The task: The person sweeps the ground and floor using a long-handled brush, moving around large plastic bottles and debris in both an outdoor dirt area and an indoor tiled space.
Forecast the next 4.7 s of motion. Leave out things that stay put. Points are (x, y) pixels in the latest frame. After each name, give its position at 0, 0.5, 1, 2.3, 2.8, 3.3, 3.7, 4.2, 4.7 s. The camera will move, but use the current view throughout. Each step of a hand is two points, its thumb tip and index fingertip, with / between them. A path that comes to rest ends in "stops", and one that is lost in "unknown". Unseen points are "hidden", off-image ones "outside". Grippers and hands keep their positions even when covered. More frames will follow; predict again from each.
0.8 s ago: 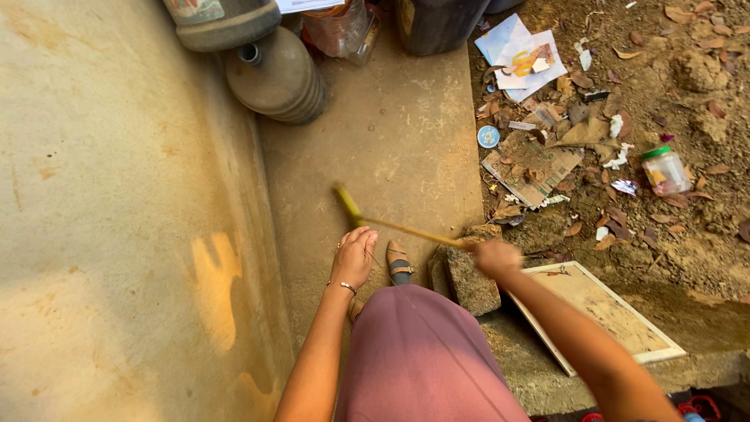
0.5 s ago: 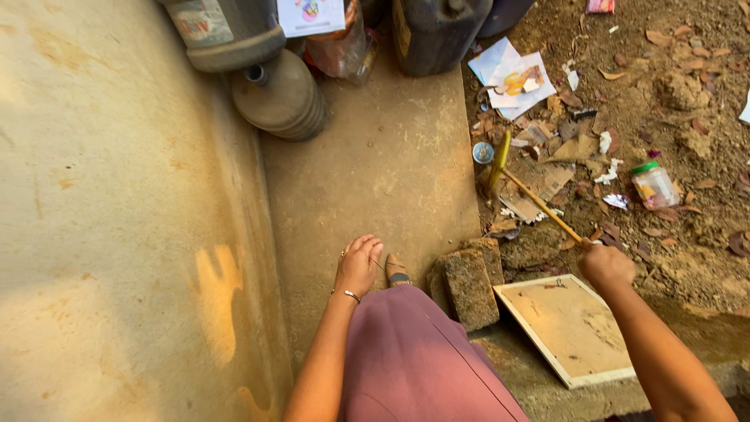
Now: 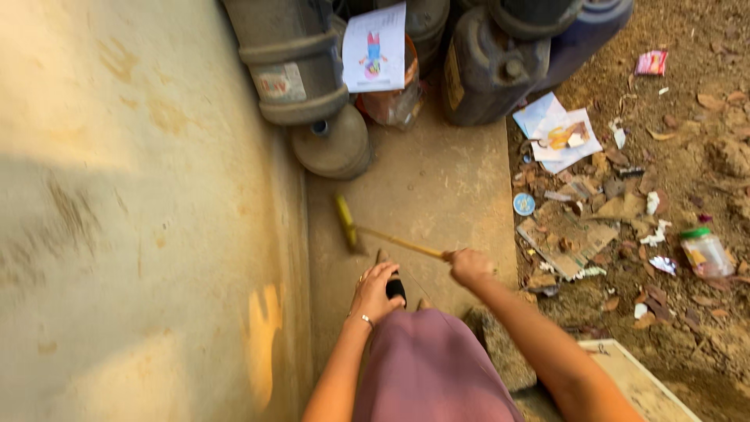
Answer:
yellow broom with long wooden handle: (384, 237) (477, 180) (440, 213) (269, 392) (262, 372) outside outside outside outside
left hand: (401, 302)/(396, 266) (328, 242)/(321, 223) (317, 264)/(307, 250) outside outside outside outside outside outside
right hand: (457, 259)/(444, 253) (537, 217)/(539, 219) (513, 198)/(500, 200) (230, 384)/(212, 397) (195, 353)/(196, 308) outside outside outside outside

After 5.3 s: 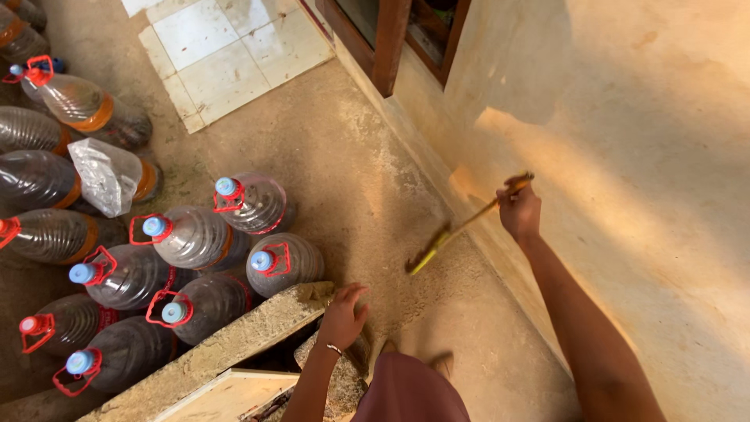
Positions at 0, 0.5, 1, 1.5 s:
yellow broom with long wooden handle: (466, 223) (450, 150) (444, 155) (424, 132)
left hand: (366, 306)/(365, 288) (379, 246)/(373, 233) (390, 224)/(384, 212) (375, 216)/(370, 201)
right hand: (500, 191)/(509, 186) (478, 116)/(483, 112) (464, 118)/(466, 131) (452, 140)/(455, 148)

